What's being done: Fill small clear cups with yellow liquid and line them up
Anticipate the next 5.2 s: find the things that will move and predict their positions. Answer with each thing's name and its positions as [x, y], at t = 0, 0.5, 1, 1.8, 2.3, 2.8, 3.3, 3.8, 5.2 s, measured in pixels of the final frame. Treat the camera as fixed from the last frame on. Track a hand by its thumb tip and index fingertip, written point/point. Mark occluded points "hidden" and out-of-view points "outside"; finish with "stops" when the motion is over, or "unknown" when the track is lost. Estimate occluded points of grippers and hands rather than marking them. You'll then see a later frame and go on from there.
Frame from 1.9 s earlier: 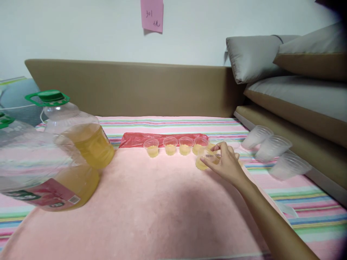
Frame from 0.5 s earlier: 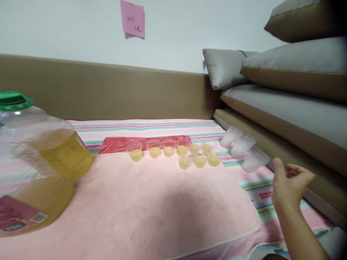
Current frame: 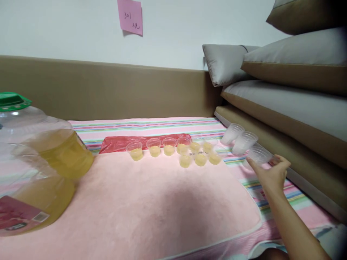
stack of clear plastic cups: [258, 157] [258, 157] [261, 157] [171, 189] [174, 185] [170, 194] [170, 193] [168, 193] [183, 179]
empty clear plastic cup: hidden hidden hidden hidden hidden [171, 190] [171, 190] [169, 190] [139, 178]
right hand: [247, 157]/[274, 158] [246, 160]/[276, 157] [242, 163]/[285, 153] [172, 203]/[186, 175] [178, 191]/[190, 174] [176, 198]/[183, 187] [180, 197]/[183, 188] [179, 196]/[180, 192] [180, 183]/[199, 172]

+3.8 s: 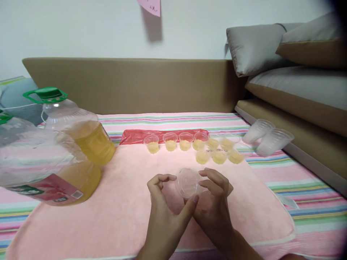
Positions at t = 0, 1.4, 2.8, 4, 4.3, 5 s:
stack of clear plastic cups: [189, 186] [207, 173] [288, 157] [295, 161] stops
empty clear plastic cup: [188, 183] [159, 168] [174, 184] stops
left hand: [189, 193]/[169, 179] [159, 176]/[139, 161] [176, 193]/[163, 168] [175, 193]/[162, 170] [175, 194]/[164, 169] [177, 192]/[167, 169]
right hand: [199, 191]/[201, 186] [200, 177]/[223, 168] [272, 154]/[319, 164] [243, 164]/[263, 153] [239, 164]/[256, 155] [240, 164]/[255, 156]

